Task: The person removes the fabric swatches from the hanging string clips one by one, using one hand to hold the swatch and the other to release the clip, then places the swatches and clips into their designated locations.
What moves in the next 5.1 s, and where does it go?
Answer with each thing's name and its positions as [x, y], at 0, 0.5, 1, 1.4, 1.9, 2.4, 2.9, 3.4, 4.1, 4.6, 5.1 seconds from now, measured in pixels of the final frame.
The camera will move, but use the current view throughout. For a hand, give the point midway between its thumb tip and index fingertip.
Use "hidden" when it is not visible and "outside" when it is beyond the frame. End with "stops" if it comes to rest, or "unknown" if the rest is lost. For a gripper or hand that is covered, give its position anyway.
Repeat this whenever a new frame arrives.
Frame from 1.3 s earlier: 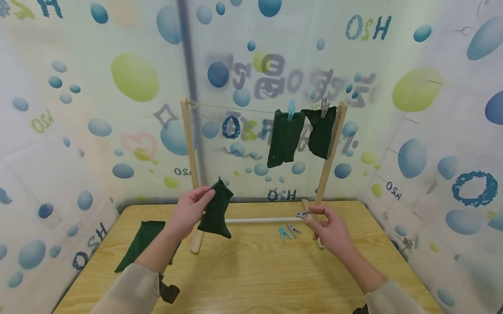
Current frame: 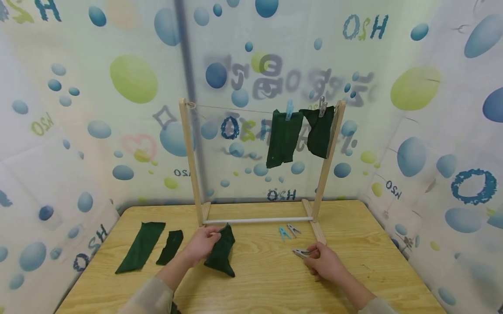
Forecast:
dark green fabric swatch: [222, 251] [221, 252] [221, 252] [222, 253] [222, 254] [221, 255] [219, 255] stops
whitish clothespin: [301, 253] [301, 251] [301, 252] [301, 251] [301, 251] [303, 247] [305, 243] stops
left hand: [218, 233] [213, 234] [215, 238] [214, 247] [221, 256] [219, 259] [218, 259] [221, 239] [220, 240] [221, 236] [221, 241]
right hand: [302, 257] [301, 256] [301, 256] [301, 256] [300, 256] [302, 252] [304, 248] stops

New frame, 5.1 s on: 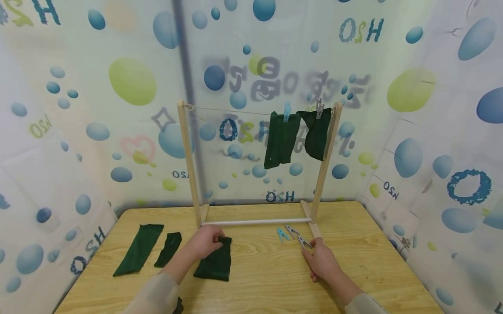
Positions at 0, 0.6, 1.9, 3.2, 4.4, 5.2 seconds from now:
left hand: [220, 243] [220, 259] [216, 260] [250, 193] [270, 128] [269, 131]
right hand: [303, 248] [303, 248] [304, 247] [312, 174] [282, 105] [283, 109]

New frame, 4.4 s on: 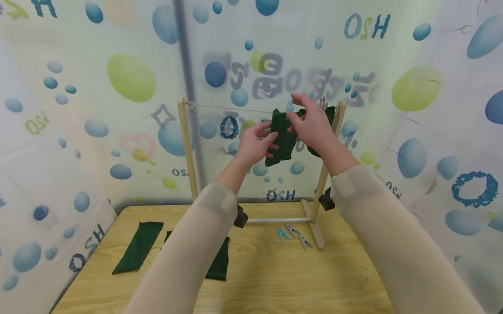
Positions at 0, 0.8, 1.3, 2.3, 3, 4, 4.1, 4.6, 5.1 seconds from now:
long green fabric swatch: [283, 139] [281, 140] [281, 140] [275, 163] [258, 209] [265, 264] [265, 265] [254, 269] [252, 267]
light blue clothespin: [289, 108] [291, 110] [292, 112] [304, 128] [313, 195] [310, 241] [310, 242] [312, 254] [314, 257]
left hand: [272, 127] [271, 129] [269, 129] [265, 140] [249, 186] [258, 241] [257, 244] [243, 250] [239, 251]
right hand: [285, 103] [286, 107] [289, 109] [305, 127] [313, 194] [309, 239] [307, 242] [308, 253] [316, 257]

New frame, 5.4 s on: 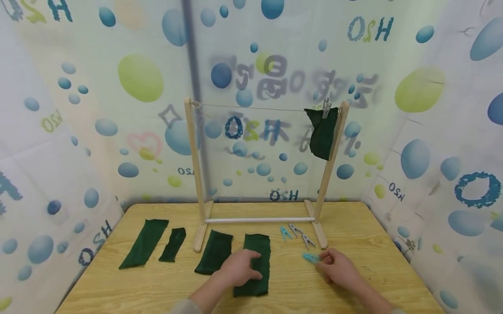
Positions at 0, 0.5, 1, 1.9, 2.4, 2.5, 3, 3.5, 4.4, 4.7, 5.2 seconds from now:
light blue clothespin: [311, 258] [300, 252] [296, 248] stops
left hand: [258, 266] [258, 271] [256, 271] [256, 272] [253, 274] [253, 273] [252, 271] [260, 237] [291, 169] [302, 144] [310, 121]
right hand: [313, 262] [300, 260] [297, 255] [301, 265] [300, 266] [300, 266] [301, 259] [316, 213] [336, 133] [333, 113] [324, 98]

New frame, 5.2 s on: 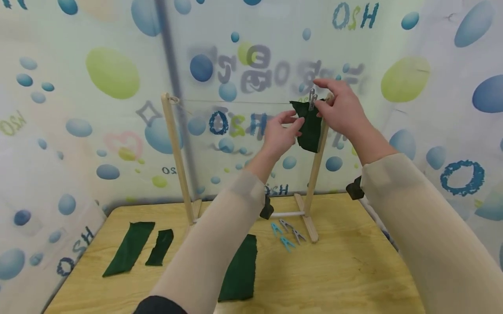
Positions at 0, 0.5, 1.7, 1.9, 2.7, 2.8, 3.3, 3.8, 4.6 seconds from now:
very dark green fabric swatch: [310, 127] [309, 129] [305, 125] [306, 129] [299, 160] [295, 166] [284, 210] [282, 252] [280, 280]
gray clothespin: [312, 99] [312, 99] [318, 102] [317, 102] [323, 123] [324, 133] [330, 190] [326, 224] [317, 254]
left hand: [297, 115] [300, 113] [296, 115] [295, 116] [285, 138] [281, 146] [270, 190] [271, 232] [266, 264]
right hand: [310, 90] [306, 89] [313, 101] [316, 100] [326, 121] [325, 132] [329, 188] [325, 223] [314, 252]

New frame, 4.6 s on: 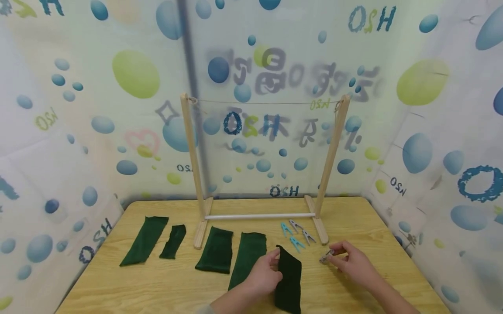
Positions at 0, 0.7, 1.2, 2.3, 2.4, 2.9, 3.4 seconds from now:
left hand: [276, 263] [283, 279] [283, 282] [285, 295] stops

